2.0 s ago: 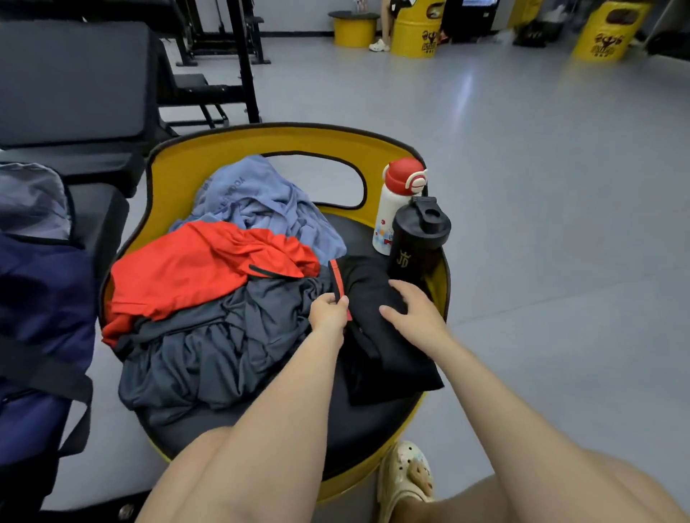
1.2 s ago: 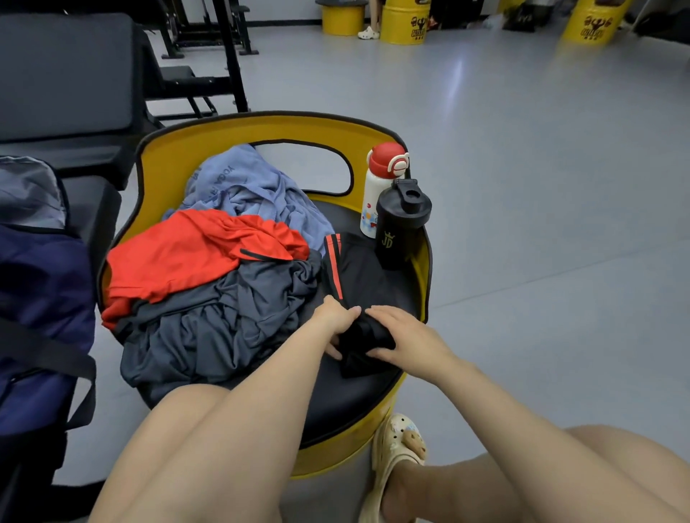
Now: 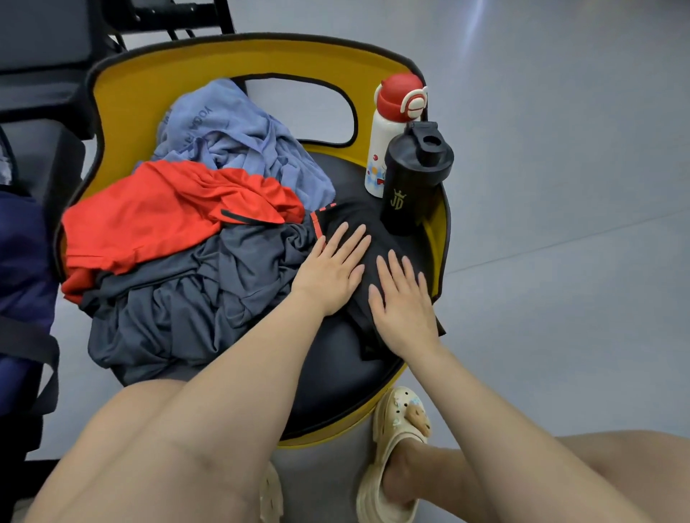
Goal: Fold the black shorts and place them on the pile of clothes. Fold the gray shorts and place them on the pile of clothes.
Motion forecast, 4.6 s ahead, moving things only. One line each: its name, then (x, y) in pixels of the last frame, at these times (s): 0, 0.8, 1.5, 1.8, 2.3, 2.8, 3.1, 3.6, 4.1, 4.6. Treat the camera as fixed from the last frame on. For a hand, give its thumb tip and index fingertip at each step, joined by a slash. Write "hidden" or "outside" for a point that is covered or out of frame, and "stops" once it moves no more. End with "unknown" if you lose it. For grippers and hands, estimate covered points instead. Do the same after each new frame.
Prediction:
black shorts with red stripe: (369, 270) (356, 235) (309, 210) stops
gray shorts with white stripes: (172, 313) (172, 313) (172, 313) (172, 313) (172, 313) (172, 313) (172, 313) (172, 313) (153, 254) (141, 262)
red and dark gray shirt: (178, 216) (178, 216) (176, 215) (172, 211) (163, 207) (114, 199) (118, 211) outside (91, 202) (41, 187)
left hand: (360, 263)/(366, 229) (359, 237)/(360, 209) (174, 298)/(205, 263) (157, 272)/(161, 240) (116, 251)/(118, 237) (159, 245)/(120, 186) (129, 253)/(135, 220) (85, 170)/(72, 133) (127, 278)/(82, 267) (91, 217)/(87, 209)
right hand: (373, 283)/(382, 252) (371, 253)/(373, 225) (262, 285)/(270, 239) (204, 267)/(223, 222) (195, 252)/(207, 217) (218, 200)/(200, 188) (231, 229)/(208, 191) (182, 155)/(169, 132) (208, 276)/(189, 177) (163, 260)/(180, 197)

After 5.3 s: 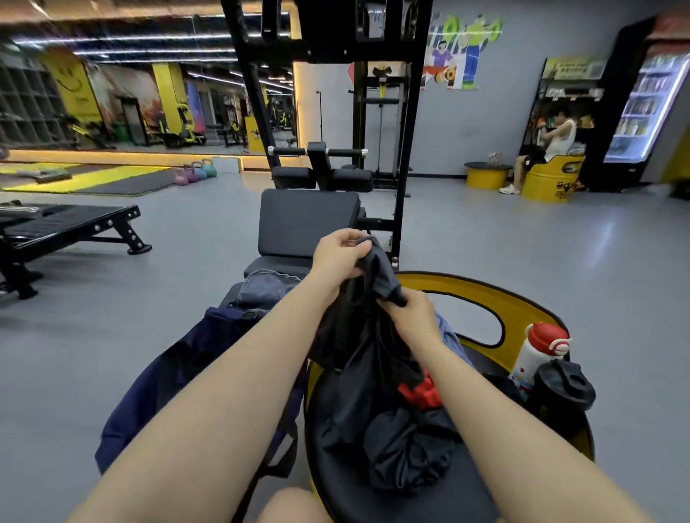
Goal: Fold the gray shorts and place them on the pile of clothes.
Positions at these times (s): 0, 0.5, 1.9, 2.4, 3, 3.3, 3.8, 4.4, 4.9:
gray shorts with white stripes: (361, 345) (366, 298) (465, 225) (529, 219) (559, 212) (613, 204) (611, 187) (480, 220) (543, 222)
left hand: (366, 244)/(369, 240) (343, 238)/(338, 222) outside/(438, 2) (426, 147)/(425, 124) outside (551, 3)/(530, 4) (495, 127)/(490, 128) (460, 71)/(448, 74) (386, 91)/(378, 100)
right hand: (381, 299)/(388, 308) (416, 189)/(388, 167) (468, 122)/(465, 58) (510, 51)/(502, 51) (544, 47)/(550, 5) (538, 7)/(545, 14) outside (555, 34)/(539, 35) (576, 20)/(531, 9)

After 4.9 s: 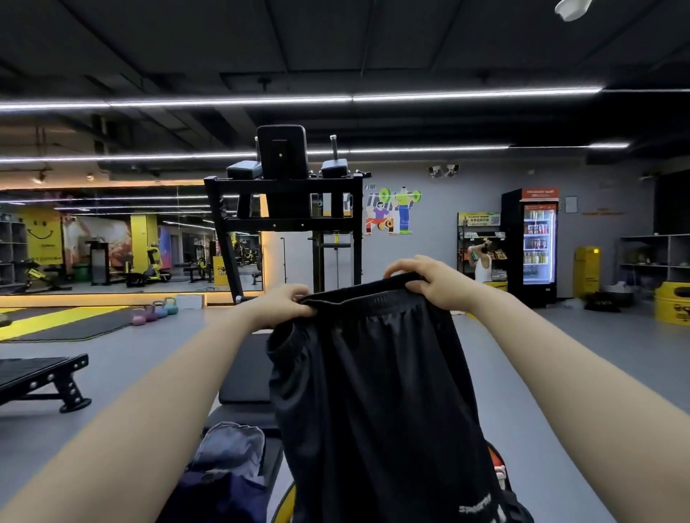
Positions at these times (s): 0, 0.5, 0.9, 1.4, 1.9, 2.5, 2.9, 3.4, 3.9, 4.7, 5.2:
gray shorts with white stripes: (383, 404) (341, 407) (343, 402) (380, 404) (369, 392) (375, 395) (366, 400) (373, 395) (350, 393) (371, 405) (369, 418)
left hand: (317, 310)/(314, 311) (302, 295)/(302, 298) (314, 312)/(302, 313) (298, 329)/(314, 308) (314, 280)/(310, 276) (292, 281)/(290, 287) (322, 279)/(321, 290) (366, 254)/(371, 278) (349, 270)/(352, 265) (328, 302)/(326, 286) (337, 315)/(336, 302)
right hand: (405, 281)/(382, 278) (369, 322)/(336, 306) (393, 297)/(397, 294) (427, 279)/(438, 277) (456, 283)/(464, 276) (439, 290)/(448, 294) (406, 286)/(411, 287) (364, 249)/(357, 267) (378, 296)/(395, 288) (385, 295)/(387, 288) (385, 311)/(385, 302)

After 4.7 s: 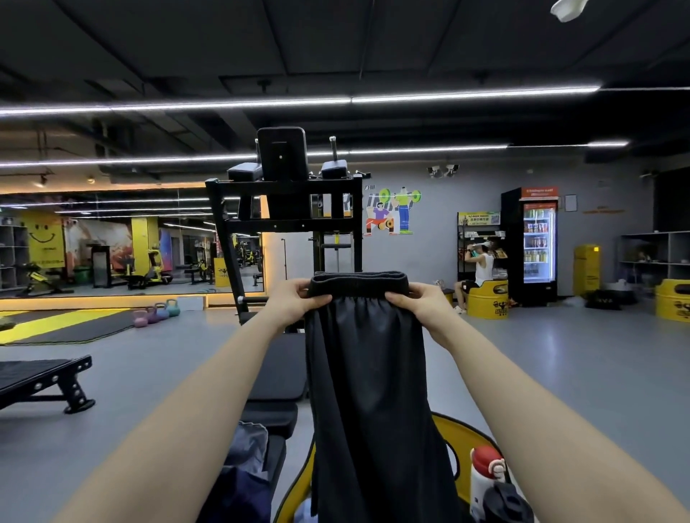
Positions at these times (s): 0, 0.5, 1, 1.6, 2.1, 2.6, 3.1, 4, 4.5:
gray shorts with white stripes: (372, 399) (370, 412) (367, 400) (369, 492) outside outside outside outside outside
left hand: (330, 299)/(328, 284) (339, 313)/(337, 300) (340, 335)/(339, 323) (341, 463)/(340, 444) outside outside outside (327, 513)/(325, 514) outside
right hand: (385, 293)/(387, 286) (385, 308)/(385, 300) (382, 331)/(382, 323) (392, 460)/(389, 442) outside outside outside (380, 486)/(386, 480) (385, 500)/(398, 490)

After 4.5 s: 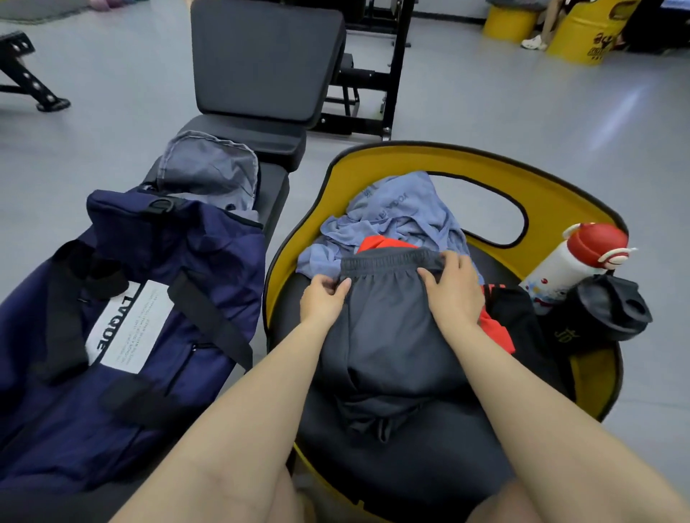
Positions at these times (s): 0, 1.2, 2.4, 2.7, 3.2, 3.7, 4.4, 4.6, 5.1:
gray shorts with white stripes: (390, 324) (388, 333) (394, 327) (391, 321) (414, 322) (427, 325) (425, 330) (420, 336) (419, 371)
left hand: (348, 280)/(333, 286) (339, 295)/(332, 298) (357, 322)/(341, 333) (353, 301)/(361, 295) (393, 277)/(415, 276) (405, 278)/(399, 250) (400, 268)/(390, 274) (381, 285)/(370, 292) (376, 339)/(360, 329)
right hand: (425, 267)/(444, 258) (370, 322)/(380, 287) (386, 304)/(390, 279) (407, 294)/(401, 279) (402, 288)/(411, 309) (452, 337)/(448, 298) (427, 350)/(451, 303) (447, 344)/(485, 341) (466, 369)/(507, 359)

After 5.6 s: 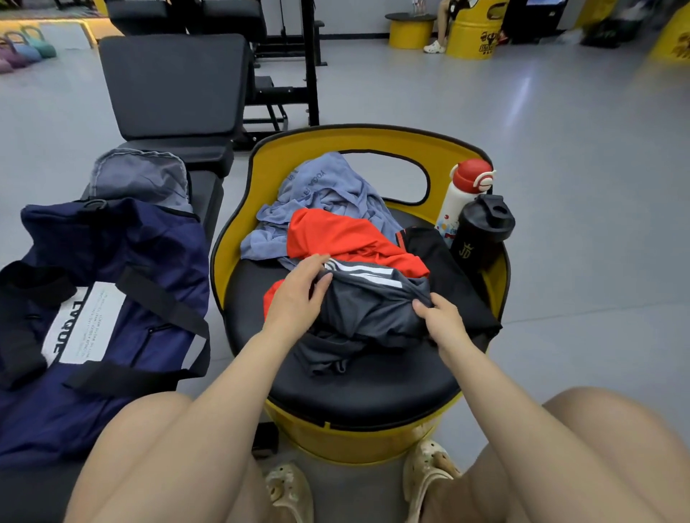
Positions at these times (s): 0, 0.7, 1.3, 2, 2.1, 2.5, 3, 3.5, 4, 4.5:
gray shorts with white stripes: (369, 302) (364, 317) (363, 315) (374, 310) (380, 297) (446, 241) (448, 273) (438, 273) (440, 260) (436, 262)
left hand: (328, 275)/(328, 275) (317, 289)/(304, 299) (334, 306)/(328, 340) (345, 285)/(351, 287) (352, 270)/(353, 273) (425, 213)/(433, 207) (437, 250)/(419, 244) (413, 250)/(396, 234) (416, 225)/(420, 224) (426, 223)/(420, 229)
right hand: (415, 303)/(410, 303) (409, 318)/(409, 317) (400, 305)/(397, 307) (418, 316)/(413, 303) (428, 311)/(424, 293) (485, 272)/(484, 254) (478, 298)/(488, 285) (470, 303)/(483, 285) (420, 280)/(428, 247) (415, 283)/(426, 251)

